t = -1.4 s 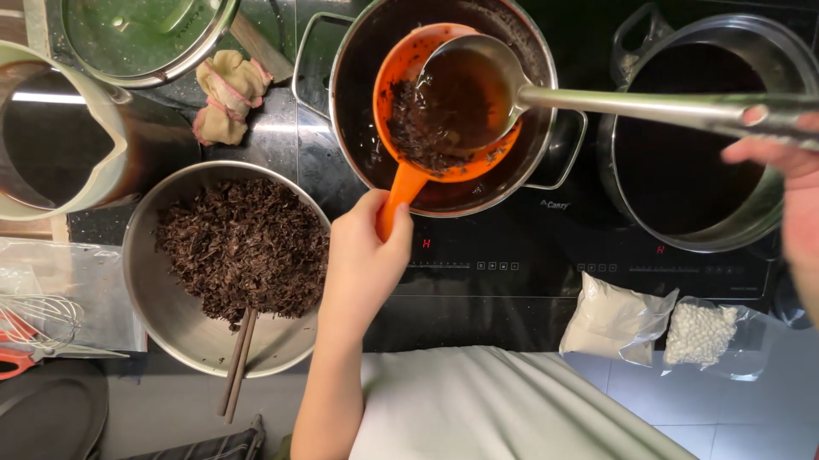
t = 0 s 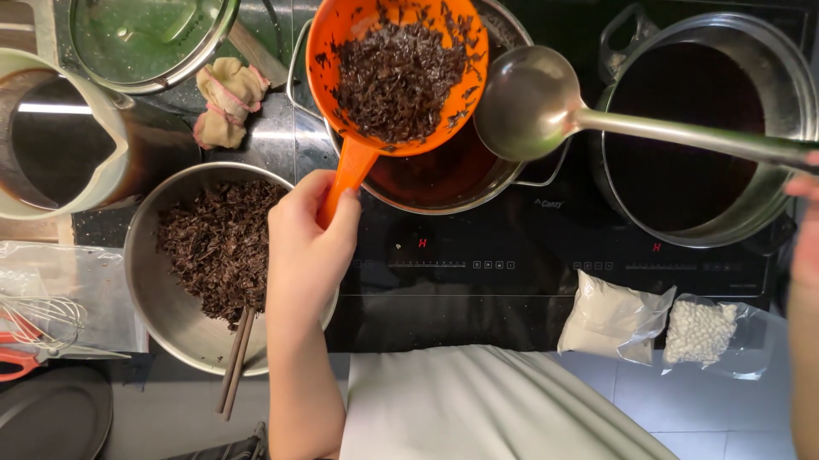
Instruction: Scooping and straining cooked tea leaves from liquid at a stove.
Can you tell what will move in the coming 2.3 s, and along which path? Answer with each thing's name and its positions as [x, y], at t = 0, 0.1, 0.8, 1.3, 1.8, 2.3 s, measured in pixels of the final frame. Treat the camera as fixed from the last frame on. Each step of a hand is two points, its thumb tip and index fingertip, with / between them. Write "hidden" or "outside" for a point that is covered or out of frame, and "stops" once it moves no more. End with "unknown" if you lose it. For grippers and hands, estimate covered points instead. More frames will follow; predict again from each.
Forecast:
orange plastic strainer: [394, 79] [401, 78] [406, 85] [406, 84] [419, 88] [420, 86]
steel ladle: [598, 114] [600, 114] [496, 156] [496, 185] [557, 118] [564, 144]
left hand: [351, 191]/[349, 184] [352, 191]/[351, 184] [351, 200]/[352, 193] [353, 199]/[354, 190] [365, 198]/[363, 187] [367, 193]/[365, 184]

